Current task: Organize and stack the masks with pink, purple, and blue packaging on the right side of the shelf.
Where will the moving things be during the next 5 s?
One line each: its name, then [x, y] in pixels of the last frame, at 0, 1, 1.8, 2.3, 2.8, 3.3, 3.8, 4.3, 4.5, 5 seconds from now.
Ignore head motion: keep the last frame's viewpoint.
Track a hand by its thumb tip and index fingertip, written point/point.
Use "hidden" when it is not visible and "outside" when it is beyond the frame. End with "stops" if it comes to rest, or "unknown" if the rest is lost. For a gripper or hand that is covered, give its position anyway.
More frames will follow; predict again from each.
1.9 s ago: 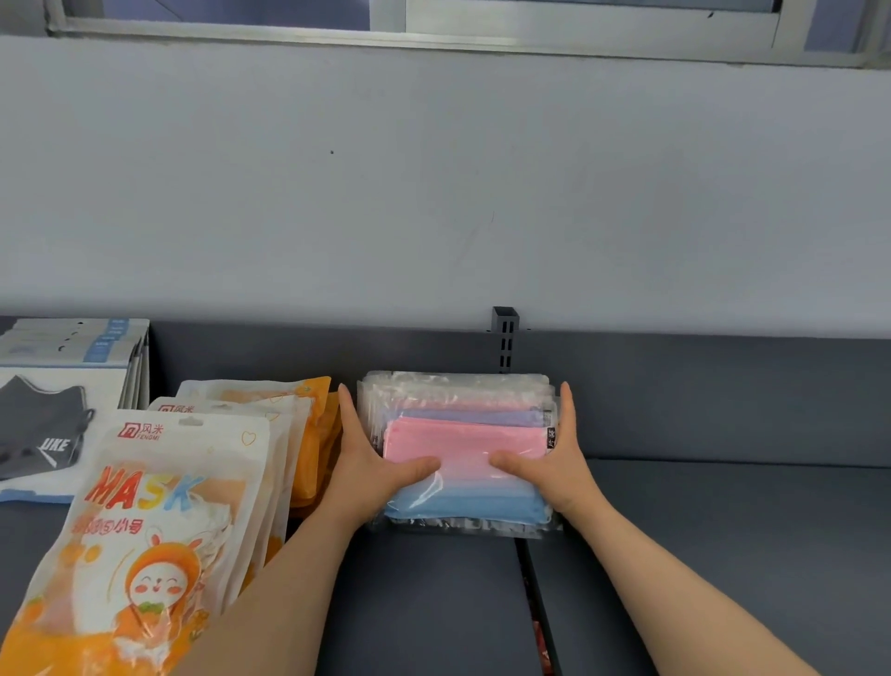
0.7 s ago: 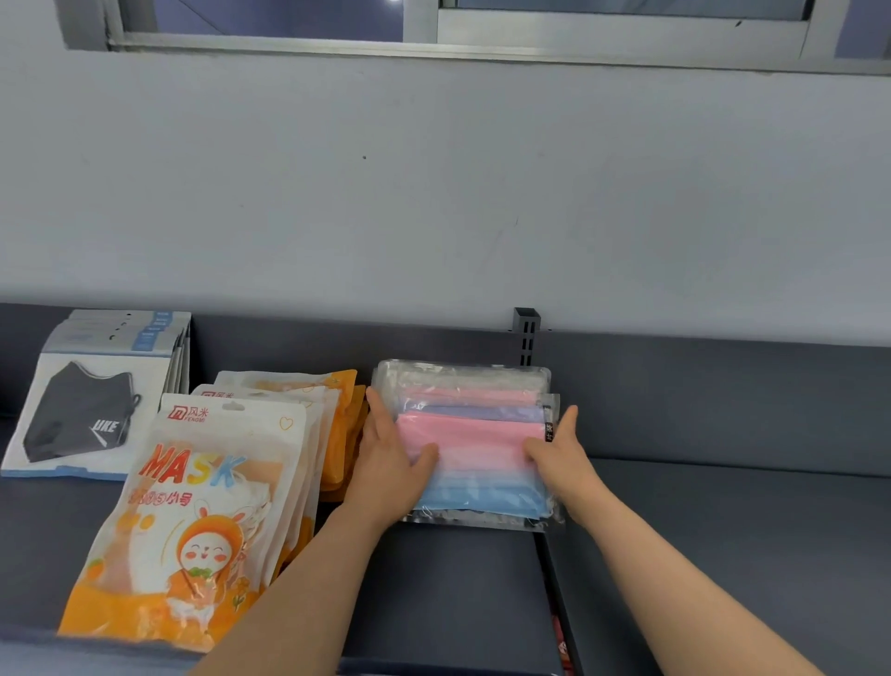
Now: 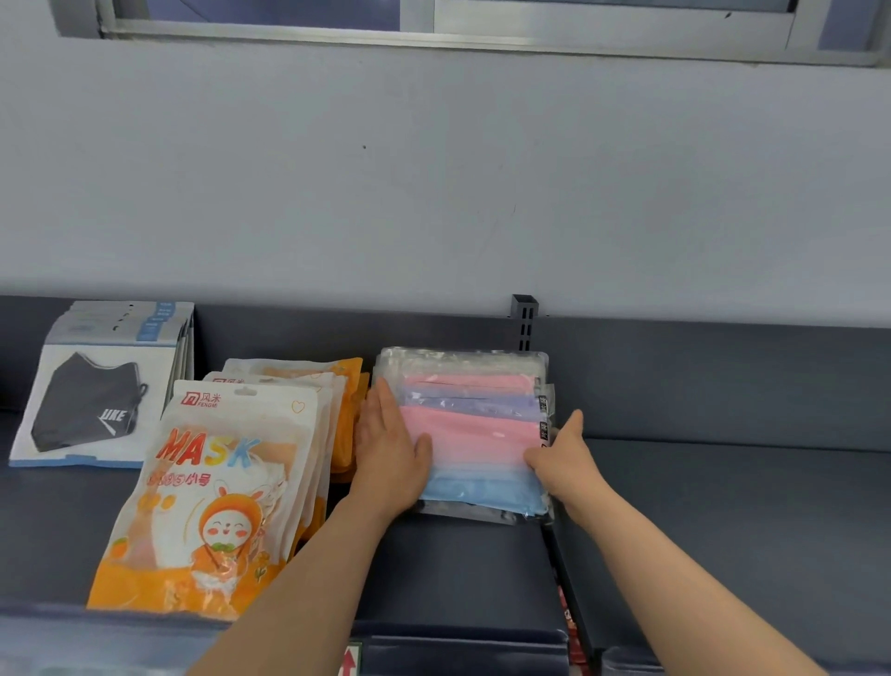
stack of pink, purple and blue mask packets: [465, 435] [464, 412] [464, 421] [468, 419] [467, 423] stops
left hand: [424, 428]/[372, 375] [459, 450]/[407, 365] [446, 471]/[389, 391] [433, 471]/[391, 387] [435, 471]/[397, 390] [442, 486]/[386, 422] [428, 478]/[369, 412] [427, 475]/[365, 410] [425, 479]/[369, 408] [423, 463]/[380, 396]
right hand: [535, 456]/[583, 409] [507, 449]/[560, 369] [520, 463]/[567, 387] [546, 467]/[583, 387] [532, 484]/[549, 394] [527, 499]/[569, 407] [518, 494]/[583, 430] [515, 494]/[573, 425] [511, 496]/[571, 422] [511, 491]/[570, 405]

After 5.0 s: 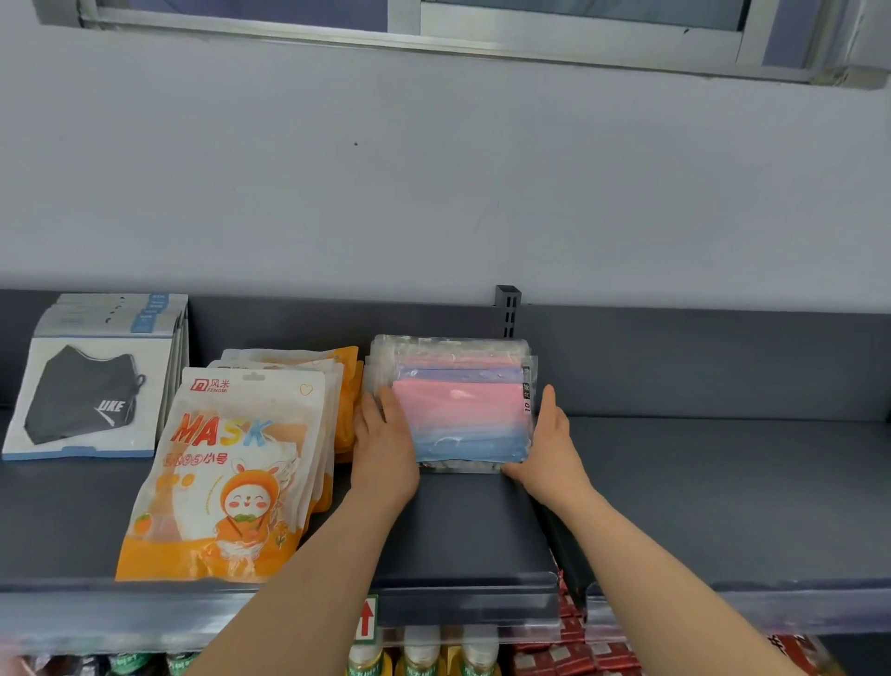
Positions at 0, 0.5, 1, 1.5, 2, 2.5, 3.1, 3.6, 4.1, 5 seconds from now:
left hand: [419, 441]/[378, 380] [418, 446]/[380, 381] [403, 445]/[385, 420] [402, 440]/[395, 417] [415, 448]/[398, 417] [406, 454]/[402, 446] [419, 459]/[415, 452] [420, 453]/[412, 456] [419, 450]/[414, 445] [432, 469]/[408, 445]
right hand: [501, 462]/[552, 384] [508, 454]/[558, 379] [491, 461]/[548, 381] [514, 458]/[546, 391] [528, 465]/[530, 417] [521, 473]/[528, 451] [528, 456]/[528, 456] [522, 463]/[528, 459] [528, 448]/[536, 452] [520, 461]/[538, 454]

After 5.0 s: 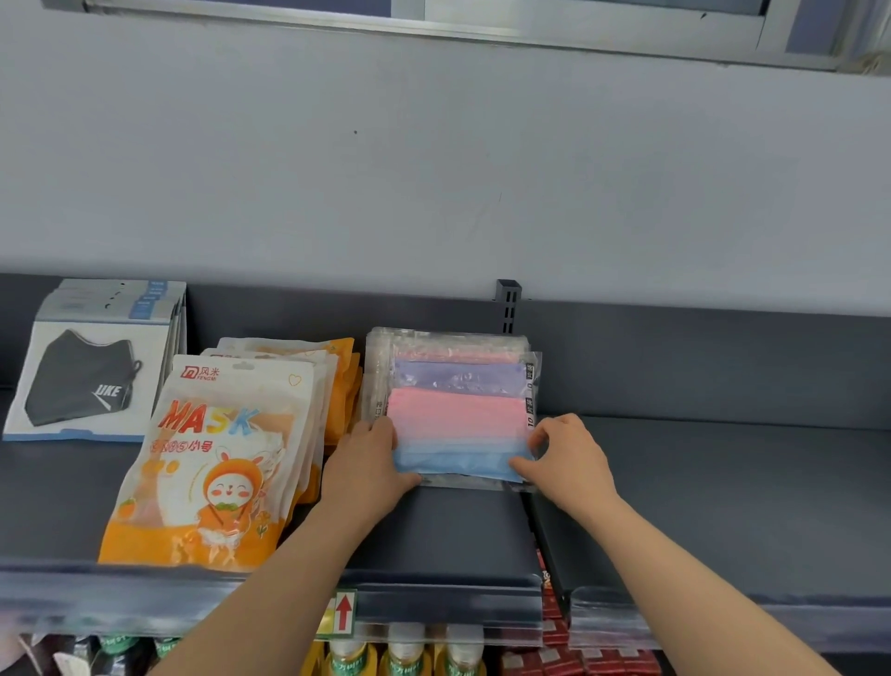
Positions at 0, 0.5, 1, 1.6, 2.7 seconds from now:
left hand: [422, 464]/[399, 439] [418, 436]/[383, 406] [410, 438]/[377, 406] [409, 447]/[381, 414] [407, 459]/[386, 416]
right hand: [513, 459]/[532, 453] [516, 450]/[529, 436] [524, 453]/[532, 448] [522, 461]/[534, 456] [506, 455]/[519, 437]

